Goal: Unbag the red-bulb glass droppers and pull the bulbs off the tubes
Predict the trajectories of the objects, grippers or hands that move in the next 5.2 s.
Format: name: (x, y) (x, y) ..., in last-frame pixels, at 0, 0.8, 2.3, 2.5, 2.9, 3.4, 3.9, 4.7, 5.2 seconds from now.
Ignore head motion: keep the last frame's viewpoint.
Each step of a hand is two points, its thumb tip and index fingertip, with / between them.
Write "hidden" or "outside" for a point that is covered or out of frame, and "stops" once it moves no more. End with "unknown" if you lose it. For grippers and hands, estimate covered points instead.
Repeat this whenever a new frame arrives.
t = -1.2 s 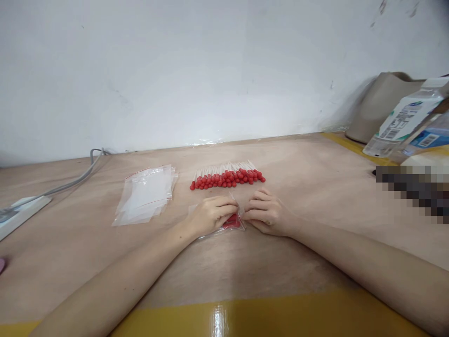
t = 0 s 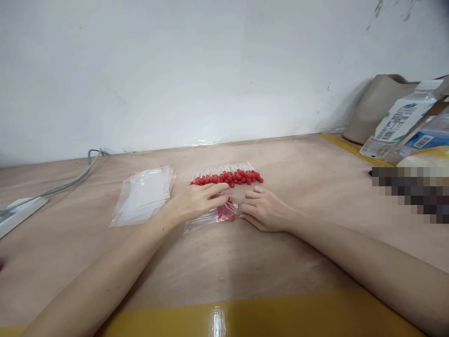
clear zip bag: (212, 217) (222, 211) (226, 209) (228, 207) stops
small bunch of red-bulb droppers: (224, 211) (227, 206) (240, 203) (243, 201) (246, 198) (248, 195) (249, 194) (264, 170) (265, 171)
small bunch of red-bulb droppers: hidden (226, 215) (234, 213) (236, 211) stops
left hand: (221, 199)/(225, 201) (224, 222)/(228, 199) (229, 217)/(229, 198) (228, 216)/(227, 199) stops
right hand: (243, 214)/(243, 215) (234, 218)/(234, 209) (240, 217)/(238, 207) (242, 217)/(239, 205) (245, 206)/(242, 200) (249, 197)/(250, 192) (249, 197)/(250, 193) (264, 171)/(262, 170) (266, 177)/(262, 169)

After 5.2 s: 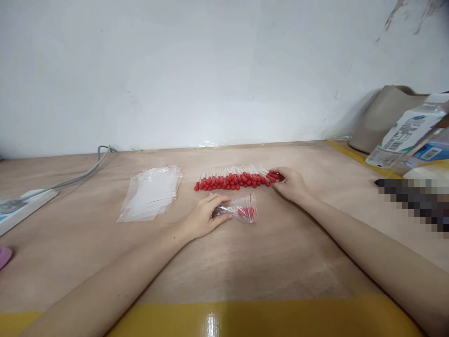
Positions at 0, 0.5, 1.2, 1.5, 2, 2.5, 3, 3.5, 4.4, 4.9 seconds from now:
clear zip bag: (235, 209) (235, 209) (234, 210) (234, 210) (234, 210) (235, 209) (236, 214) (235, 216) (233, 216) (217, 212)
small bunch of red-bulb droppers: (243, 213) (243, 213) (244, 213) (247, 212) (250, 206) (271, 179) (273, 163) (264, 174) hidden hidden
left hand: (231, 215)/(232, 202) (231, 215)/(232, 203) (231, 215)/(233, 203) (232, 215)/(233, 203) (231, 216)/(233, 202) (231, 222)/(232, 203) (227, 212)/(234, 207) (234, 229)/(245, 215) (230, 224)/(234, 201) (210, 196)/(203, 201)
right hand: (271, 180)/(267, 173) (278, 186)/(271, 170) (247, 218)/(246, 213) (250, 219)/(251, 215) (251, 212)/(244, 208) (282, 168)/(275, 165) (275, 168)/(271, 162) (266, 176)/(259, 172) (247, 227)/(233, 207) (249, 214)/(236, 204)

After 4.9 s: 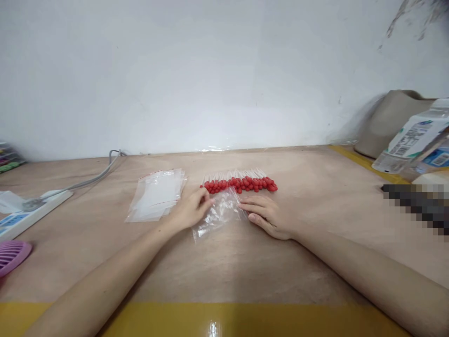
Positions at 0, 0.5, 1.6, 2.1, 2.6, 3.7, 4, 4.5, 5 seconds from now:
clear zip bag: (219, 214) (147, 203) (142, 208) stops
red dropper bulb: hidden hidden (216, 182) (215, 190) (225, 205) (231, 211) stops
glass dropper tube: hidden hidden hidden (229, 183) (236, 206) (236, 212) stops
left hand: (212, 199)/(206, 204) (158, 186)/(154, 190) (223, 180)/(220, 181) (210, 197)/(211, 193) (219, 207)/(223, 207) (234, 213)/(238, 210) (233, 213)/(238, 212) stops
right hand: (250, 217)/(238, 207) (249, 217)/(239, 213) (247, 218)/(238, 212) (251, 206)/(251, 183) (241, 210)/(237, 206) (239, 214)/(234, 214) (241, 215)/(236, 216) (242, 216)/(239, 217) (244, 216)/(241, 214)

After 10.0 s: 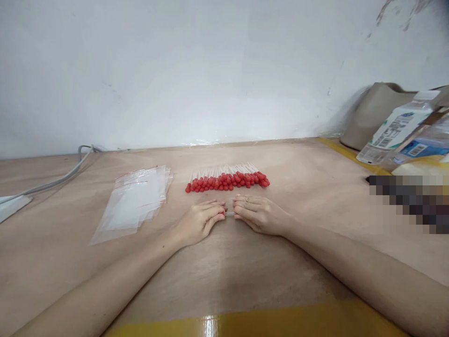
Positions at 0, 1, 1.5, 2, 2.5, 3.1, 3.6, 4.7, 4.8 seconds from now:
red dropper bulb: (223, 214) (177, 194) stops
glass dropper tube: (230, 214) (242, 191) (237, 196) (239, 192) stops
red dropper bulb: hidden hidden hidden hidden (217, 178) (216, 203) (223, 209) (228, 214) (228, 214)
glass dropper tube: hidden hidden hidden hidden hidden (234, 196) (237, 208) (235, 212) (235, 211)
left hand: (223, 216)/(229, 216) (179, 193)/(182, 186) (190, 191)/(184, 191) (209, 188)/(203, 187) (228, 174)/(219, 179) (211, 205)/(213, 204) (219, 212)/(225, 204) (228, 218)/(233, 213) (228, 218)/(233, 214)
right hand: (238, 217)/(234, 216) (248, 195)/(246, 198) (233, 211)/(237, 202) (248, 215)/(242, 199) (247, 217)/(241, 200) (246, 208)/(244, 185) (239, 212)/(237, 210) (238, 217)/(237, 219) (239, 218)/(238, 219)

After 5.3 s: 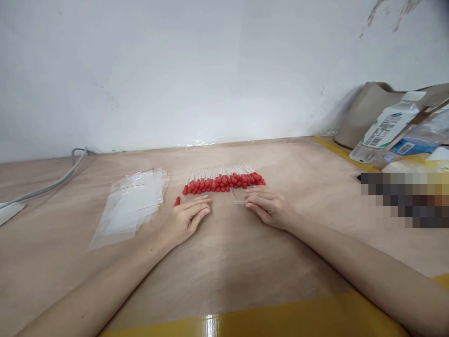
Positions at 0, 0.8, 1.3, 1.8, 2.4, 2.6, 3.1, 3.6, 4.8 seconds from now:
red dropper bulb: (201, 207) (172, 195) hidden hidden hidden hidden hidden (177, 203) (177, 203)
red-bulb glass dropper: hidden hidden hidden hidden (232, 172) (231, 172) (225, 184) (222, 209) (226, 215)
left hand: (210, 211)/(217, 209) (181, 193)/(174, 201) (194, 189)/(191, 188) (245, 178)/(231, 176) (241, 182)/(237, 176) (242, 175)/(236, 175) (214, 189)/(212, 183) (213, 213)/(215, 204) (223, 219)/(227, 215)
right hand: (248, 206)/(243, 206) (243, 200)/(240, 201) (228, 215)/(233, 198) (232, 215)/(235, 199) (232, 220)/(232, 202) (232, 217)/(233, 201) (248, 192)/(255, 178) (234, 212)/(231, 208) (233, 217)/(233, 219)

